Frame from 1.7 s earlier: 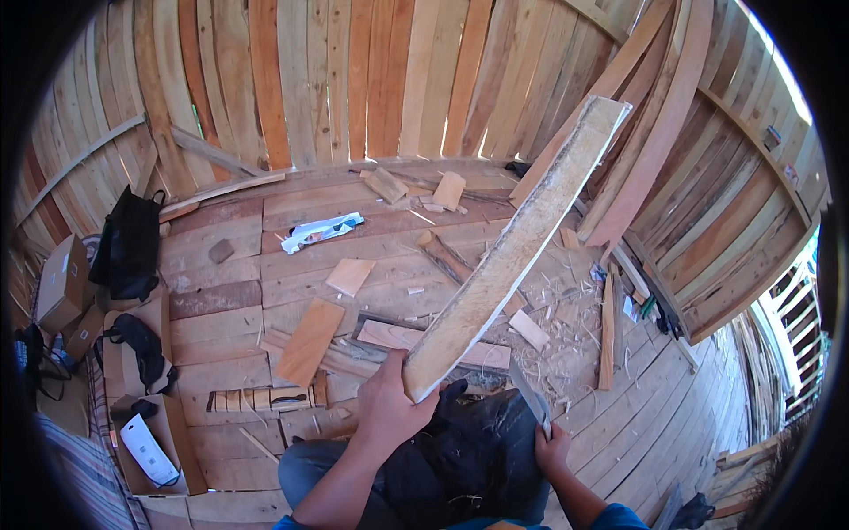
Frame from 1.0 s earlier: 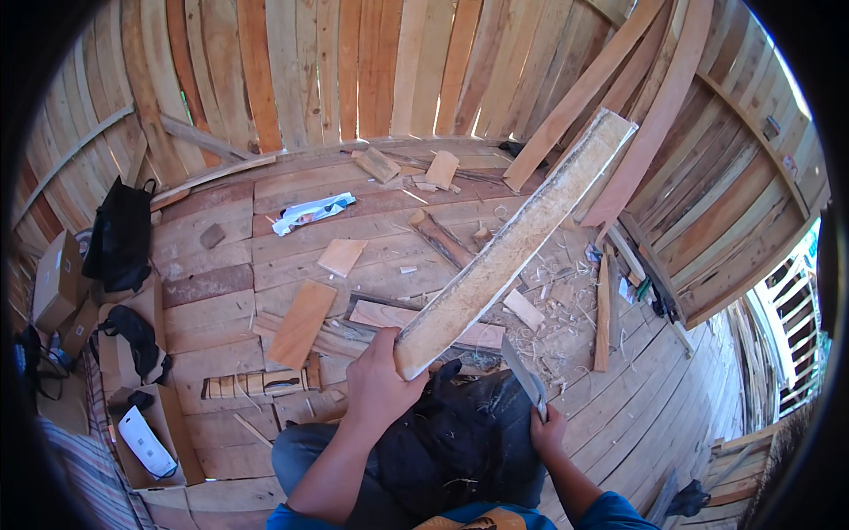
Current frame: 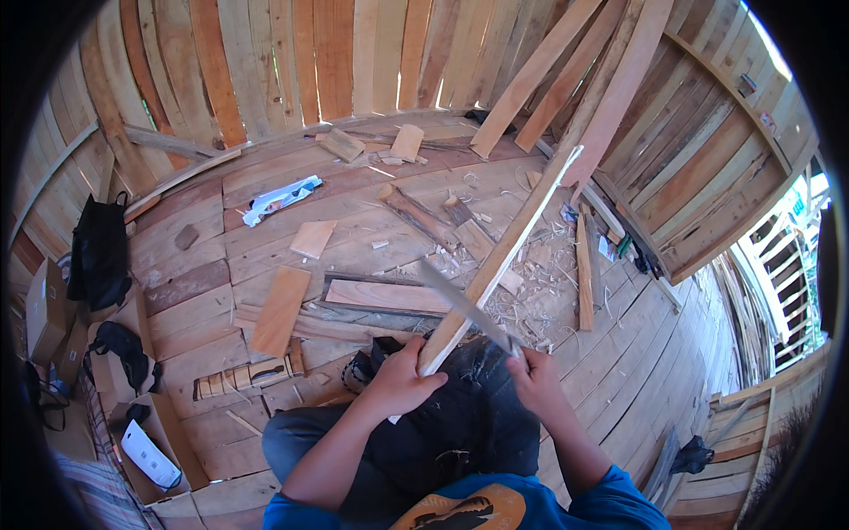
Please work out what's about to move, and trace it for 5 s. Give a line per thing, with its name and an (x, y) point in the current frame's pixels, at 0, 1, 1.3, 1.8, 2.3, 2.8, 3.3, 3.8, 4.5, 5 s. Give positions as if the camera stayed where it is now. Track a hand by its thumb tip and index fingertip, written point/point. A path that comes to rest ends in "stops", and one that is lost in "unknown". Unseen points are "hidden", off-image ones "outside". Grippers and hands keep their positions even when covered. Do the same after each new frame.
long pale wooden slat: (504, 257) (508, 246) (515, 306) (527, 378) (525, 375) (520, 380) (518, 379) stops
hand saw with long wooden handle: (501, 339) (488, 335) (515, 350) (583, 355) (556, 369) (563, 367) (555, 377) (550, 384) (542, 392) (539, 387)
left hand: (444, 378)/(426, 348) (433, 383)/(424, 350) (440, 396)/(438, 368) (459, 428)/(462, 409) (464, 427)/(459, 415) stops
right hand: (504, 358)/(518, 371) (502, 353)/(516, 367) (534, 362)/(537, 362) (574, 379)/(577, 386) (553, 392)/(564, 395) (555, 389)/(566, 390) (549, 400)/(563, 399) (551, 414)/(559, 402) (547, 423)/(553, 399) (552, 413)/(557, 394)

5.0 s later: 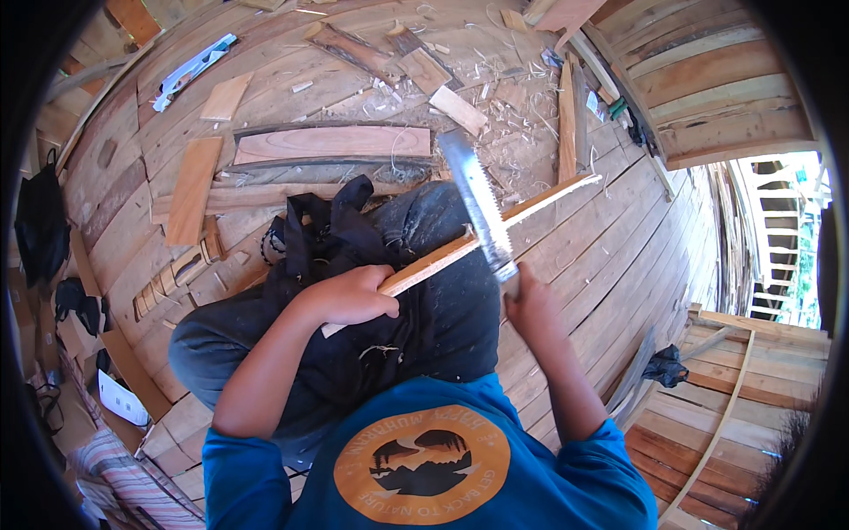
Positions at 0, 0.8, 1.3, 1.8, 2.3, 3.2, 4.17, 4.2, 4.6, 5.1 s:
long pale wooden slat: (459, 248) (460, 244) (435, 184) (362, 139) (299, 156) (350, 312) (398, 257) (396, 260) (415, 263) (416, 258)
hand saw with long wooden handle: (499, 256) (502, 247) (498, 252) (454, 258) (476, 272) (566, 236) (514, 210) (514, 211) (479, 245) (438, 256)
left hand: (395, 313)/(394, 291) (396, 309)/(395, 300) (398, 291)/(408, 282) (418, 288)/(432, 245) (435, 296)/(437, 242) (245, 349)/(230, 316) (343, 347)/(340, 335) (348, 348)/(345, 336) (389, 333)/(386, 334) (389, 327)/(376, 338)
right hand: (515, 293)/(522, 267) (501, 288)/(512, 267) (473, 284)/(486, 277) (439, 299)/(445, 289) (452, 301)/(449, 289) (529, 278)/(525, 260) (499, 251)/(498, 241) (500, 251)/(499, 241) (493, 266)/(486, 262) (464, 279)/(484, 281)

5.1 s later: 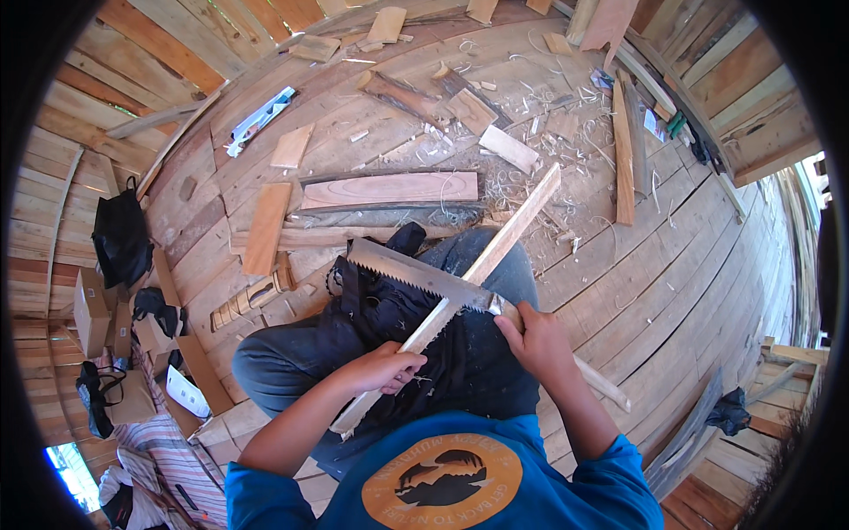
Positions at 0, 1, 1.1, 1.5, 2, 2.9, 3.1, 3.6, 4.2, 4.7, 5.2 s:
long pale wooden slat: (454, 299) (473, 295) (474, 295) (479, 295) (480, 291) (479, 299) (474, 293) (481, 295) (471, 309) (476, 297) (476, 297)
hand saw with long wooden handle: (475, 298) (459, 310) (464, 312) (508, 309) (475, 314) (526, 291) (514, 290) (494, 287) (663, 223) (496, 294) (484, 294)
left hand: (424, 361)/(411, 371) (435, 365)/(426, 378) (436, 366)/(428, 377) (440, 364)/(433, 372) (446, 362)/(438, 369) (446, 361)/(436, 369) (446, 356)/(438, 367) (449, 359)/(437, 366) (436, 373)/(430, 380) (442, 366)/(433, 371) (441, 365)/(437, 372)
right hand: (497, 322)/(521, 323) (487, 324)/(516, 330) (487, 329)/(521, 331) (529, 320)/(565, 322) (497, 336)/(534, 341) (542, 307)/(580, 309) (526, 316)/(560, 322) (517, 305)/(555, 301) (665, 242)/(680, 270) (513, 310)/(547, 313) (506, 307)/(543, 306)

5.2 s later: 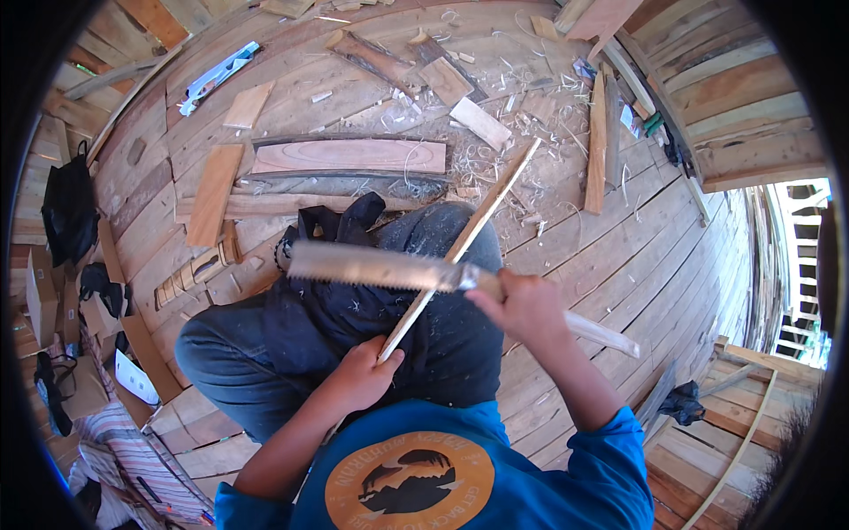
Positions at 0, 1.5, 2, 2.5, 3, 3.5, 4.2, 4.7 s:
hand saw with long wooden handle: (448, 276) (462, 254) (517, 213) (513, 215) (514, 212) (578, 167) (475, 259) (665, 194)
right hand: (472, 291)/(510, 291) (487, 273)/(527, 275) (534, 232)/(567, 242) (527, 239)/(554, 251) (521, 235)/(550, 252) (578, 193)/(593, 220) (494, 278)/(521, 290) (658, 210)/(650, 241)

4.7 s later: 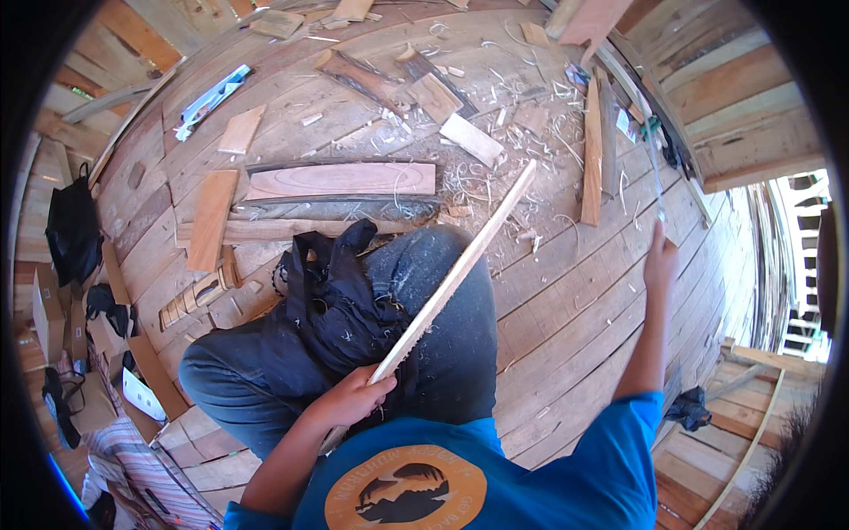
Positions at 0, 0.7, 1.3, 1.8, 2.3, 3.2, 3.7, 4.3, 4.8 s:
long pale wooden slat: (434, 305) (451, 293) (453, 293) (451, 297) (453, 303) (454, 296) (455, 269) (446, 280) (434, 298)
hand saw with long wooden handle: (659, 201) (499, 266) (503, 257) (479, 286) (581, 216) (578, 217) (497, 228) (499, 247) (560, 240)
left hand: (393, 376)/(394, 385) (407, 371)/(395, 373) (407, 371)/(394, 369) (403, 375)/(386, 370) (403, 376)/(387, 372) (400, 375)/(386, 371) (401, 363)/(391, 357) (400, 362)/(387, 355) (394, 361)/(379, 359)
right hand: (652, 219)/(646, 250) (517, 278)/(551, 287) (520, 280)/(548, 289) (502, 297)/(537, 301) (578, 240)/(593, 265) (583, 242)/(597, 268) (502, 261)/(511, 285) (517, 274)/(527, 292) (548, 266)/(547, 292)

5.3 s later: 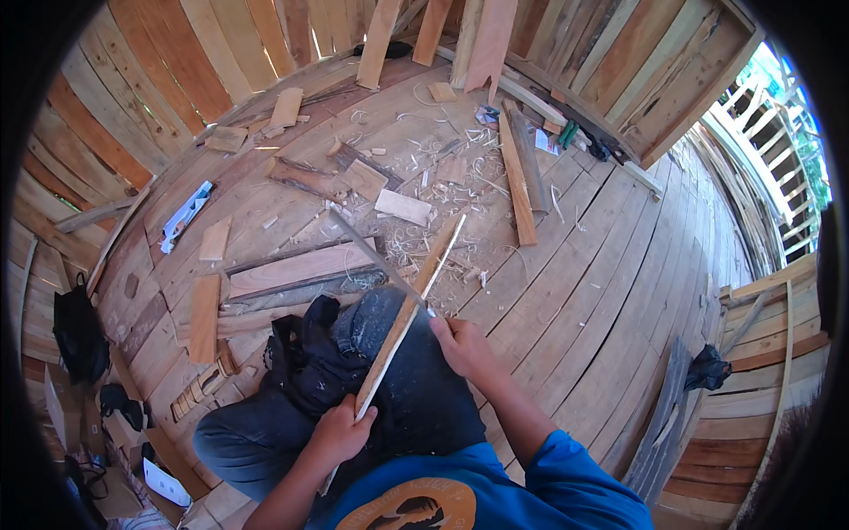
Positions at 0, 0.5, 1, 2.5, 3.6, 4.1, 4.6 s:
long pale wooden slat: (393, 342) (387, 333) (386, 330) (414, 341) (407, 359) stops
hand saw with long wooden handle: (419, 301) (399, 313) (392, 342) (510, 266) (442, 314) (415, 350) (433, 347)
left hand: (373, 409)/(358, 412) (360, 415)/(352, 421) (362, 412)/(348, 416) (376, 420)/(360, 414) (382, 419)/(374, 408) (374, 426)/(368, 417) (377, 427)/(373, 425)
right hand: (432, 322)/(446, 338) (419, 328)/(436, 347) (422, 347)/(450, 360) (518, 280)/(538, 295) (456, 327)/(482, 336) (433, 363)/(465, 363) (456, 348)/(486, 352)

